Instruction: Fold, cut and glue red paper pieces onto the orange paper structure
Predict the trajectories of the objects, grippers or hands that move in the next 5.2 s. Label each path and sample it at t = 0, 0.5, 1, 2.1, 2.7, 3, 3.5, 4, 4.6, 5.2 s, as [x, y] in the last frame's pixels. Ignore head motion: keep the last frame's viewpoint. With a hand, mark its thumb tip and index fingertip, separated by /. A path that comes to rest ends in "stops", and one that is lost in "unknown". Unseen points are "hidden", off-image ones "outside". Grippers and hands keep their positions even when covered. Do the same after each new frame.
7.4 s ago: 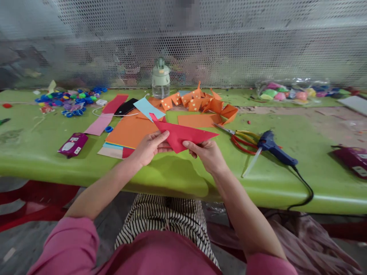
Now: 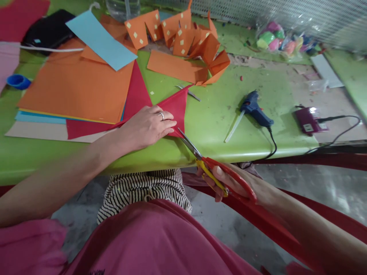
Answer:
folded red paper: [167, 115] [163, 116] [162, 119] [161, 124] stops
left hand: [173, 129]/[175, 125] [155, 103]/[158, 97] [159, 104]/[156, 102] [162, 115]/[159, 124] [161, 115]/[158, 124] [162, 117]/[160, 123] [162, 118]/[159, 122] [162, 118]/[158, 122] [163, 119]/[159, 123] [161, 121]/[157, 124]
right hand: [208, 166]/[214, 183] [209, 168]/[213, 183] [209, 177]/[208, 185] [215, 181]/[204, 182] [214, 179]/[206, 184] stops

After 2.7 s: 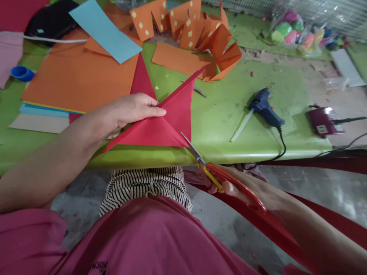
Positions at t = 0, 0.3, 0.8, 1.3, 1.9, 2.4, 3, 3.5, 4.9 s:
red and yellow scissors: [212, 170] [214, 170] [212, 169] [211, 169] [211, 169] [212, 168] [208, 165] stops

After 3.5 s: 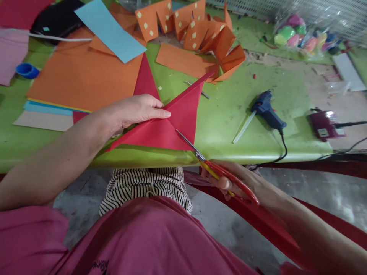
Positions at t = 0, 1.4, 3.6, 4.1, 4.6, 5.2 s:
folded red paper: [169, 124] [173, 126] [173, 128] [165, 110] [153, 115] [158, 111]
red and yellow scissors: [210, 166] [210, 163] [206, 160] [225, 123] [215, 97] [219, 97]
left hand: [170, 119]/[167, 122] [170, 115]/[170, 120] [172, 118]/[173, 123] [163, 97]/[161, 104] [150, 100]/[152, 105] [159, 93]/[161, 92]
right hand: [210, 180]/[205, 179] [208, 175]/[206, 178] [204, 168]/[206, 183] [213, 130]/[231, 132] [215, 103]/[222, 84] [177, 133]/[162, 116]

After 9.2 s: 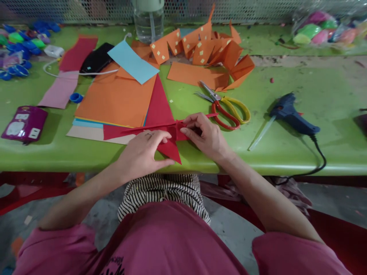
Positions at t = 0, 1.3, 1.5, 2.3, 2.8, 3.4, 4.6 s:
folded red paper: [173, 134] [176, 133] [173, 140] [172, 143] [171, 145] [171, 146] [175, 146]
left hand: [171, 159]/[169, 138] [168, 165]/[178, 147] [164, 164]/[174, 153] [158, 149]/[157, 153] [159, 151]/[161, 140] [164, 156]/[166, 151] [166, 154]/[171, 146]
right hand: [181, 129]/[185, 125] [197, 112]/[200, 111] [196, 118]/[198, 116] [186, 168]/[182, 157] [182, 147]/[185, 141] [183, 146]/[181, 147] [184, 144]/[182, 145]

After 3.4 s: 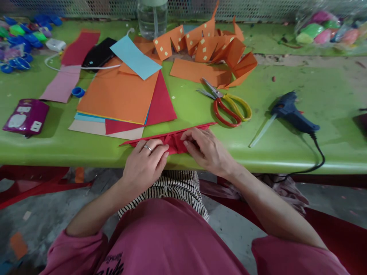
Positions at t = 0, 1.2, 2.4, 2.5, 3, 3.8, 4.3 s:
left hand: [166, 151]/[168, 147] [168, 149]/[173, 142] [164, 162]/[174, 146] [165, 163]/[173, 146] [163, 165]/[175, 151] [170, 168]/[173, 151] [166, 158]/[177, 148]
right hand: [185, 141]/[183, 143] [186, 140]/[183, 141] [184, 155]/[178, 137] [184, 154]/[177, 137] [184, 156]/[178, 150] [183, 155]/[177, 151] [185, 154]/[177, 147]

